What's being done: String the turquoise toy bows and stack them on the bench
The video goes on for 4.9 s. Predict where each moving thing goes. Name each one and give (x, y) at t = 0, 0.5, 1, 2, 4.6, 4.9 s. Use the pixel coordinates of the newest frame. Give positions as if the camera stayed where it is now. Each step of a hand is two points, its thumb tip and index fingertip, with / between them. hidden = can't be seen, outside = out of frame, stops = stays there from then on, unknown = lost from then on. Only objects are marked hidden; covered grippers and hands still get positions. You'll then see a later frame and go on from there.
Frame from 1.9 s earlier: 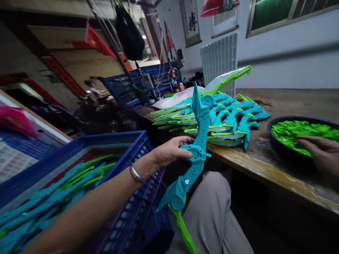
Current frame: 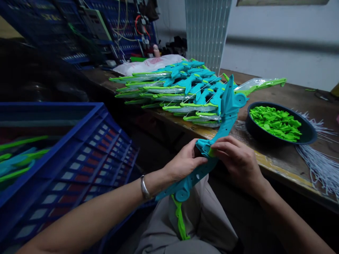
turquoise toy bow with green limbs: (208, 148) (212, 146) (207, 157) (191, 190) (160, 158) (162, 157)
small green plastic cap: (211, 152) (215, 149) (209, 156) (190, 194) hidden hidden
left hand: (212, 162)/(210, 145) (213, 156)/(216, 145) (213, 168)/(206, 156) (186, 196)/(188, 189) (146, 153)/(162, 147) (153, 152)/(163, 149)
right hand: (217, 149)/(211, 150) (217, 144)/(210, 149) (209, 159)/(206, 150) (186, 193)/(197, 191) (259, 121)/(270, 126) (265, 112)/(261, 110)

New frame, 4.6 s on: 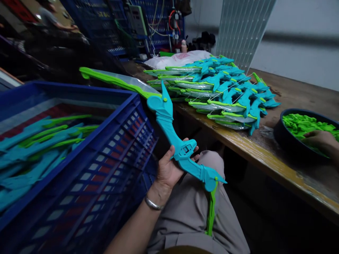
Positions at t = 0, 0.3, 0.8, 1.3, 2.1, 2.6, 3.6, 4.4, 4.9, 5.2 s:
turquoise toy bow with green limbs: (185, 150) (187, 150) (192, 148) (193, 148) (192, 148) (198, 148) (216, 152) (184, 140) (202, 177) (193, 169)
small green plastic cap: hidden hidden hidden hidden hidden hidden hidden hidden (205, 175) (195, 165)
small green plastic cap: hidden hidden (249, 125) (196, 148) (195, 149) (201, 149) (218, 153) (185, 134) hidden hidden
white bow string: hidden hidden hidden hidden hidden hidden hidden hidden (253, 171) (216, 165)
left hand: (175, 144)/(187, 140) (180, 143)/(188, 143) (188, 146)/(194, 144) (196, 149)/(195, 145) (198, 151)/(197, 144) (202, 150)/(198, 144) (223, 153)/(215, 148) (202, 147)/(193, 140) (222, 187)/(215, 173) (214, 174)/(207, 171)
right hand: (292, 131)/(306, 138) (304, 121)/(298, 118) (255, 128)/(251, 123) (200, 146)/(198, 151) (201, 151)/(193, 151) (200, 149)/(199, 141) (286, 161)/(281, 161) outside (223, 194)/(223, 196) (214, 190)/(215, 193)

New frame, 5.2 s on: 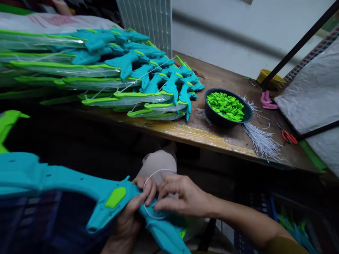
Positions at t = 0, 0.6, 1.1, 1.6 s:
turquoise toy bow with green limbs: (114, 203) (123, 223) (107, 237) (43, 243)
small green plastic cap: (115, 197) (124, 221) (108, 239) (44, 243)
white bow string: (151, 175) (155, 187) (178, 169) (220, 172)
left hand: (149, 190)/(143, 189) (157, 206)/(153, 201) (144, 217)/(139, 215) (113, 208)/(106, 190)
right hand: (151, 211)/(157, 210) (147, 163)/(154, 168) (213, 116)/(215, 119) (257, 134)/(259, 130)

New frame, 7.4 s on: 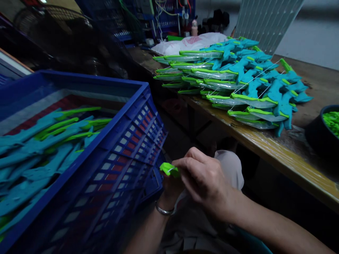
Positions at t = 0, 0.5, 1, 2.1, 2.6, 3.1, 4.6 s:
turquoise toy bow with green limbs: hidden (231, 228) hidden (228, 212) (229, 213) (228, 212) (236, 217)
white bow string: hidden hidden hidden (259, 188) (259, 190) (257, 188) (266, 192)
right hand: (181, 170)/(173, 169) (173, 166)/(168, 173) (185, 159)/(177, 161) (174, 158)/(181, 163) (176, 160)/(178, 167) (182, 156)/(182, 161) (199, 162)/(198, 168)

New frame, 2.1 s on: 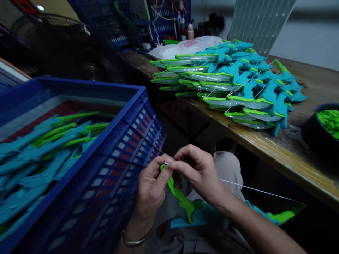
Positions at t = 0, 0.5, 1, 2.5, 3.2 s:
turquoise toy bow with green limbs: (225, 214) (228, 215) (226, 215) (234, 218) (329, 241)
white bow string: (254, 189) (257, 192) (255, 190) (261, 191) (263, 174)
left hand: (172, 164)/(174, 167) (171, 159)/(172, 167) (176, 160)/(174, 164) (183, 156)/(179, 170) (198, 132)/(187, 148)
right hand: (169, 162)/(177, 166) (172, 164)/(175, 170) (178, 159)/(179, 164) (196, 165)/(195, 170) (248, 218)/(236, 226)

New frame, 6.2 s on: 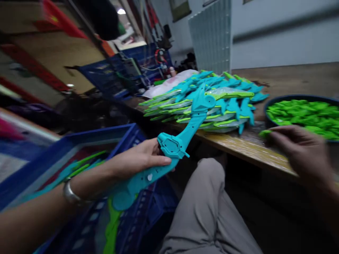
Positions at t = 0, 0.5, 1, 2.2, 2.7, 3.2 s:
turquoise toy bow with green limbs: (171, 147) (202, 185) (195, 182) (194, 181) (180, 169) (164, 155)
small green plastic cap: (265, 133) (210, 185) (196, 183) (195, 184) hidden hidden
left hand: (175, 162)/(176, 153) (201, 200)/(205, 189) (195, 195)/(201, 186) (198, 185)/(199, 189) unknown
right hand: (266, 131)/(266, 132) (216, 191)/(214, 192) (199, 188)/(195, 187) (197, 178)/(201, 174) (298, 124)/(308, 124) (306, 115)/(306, 115)

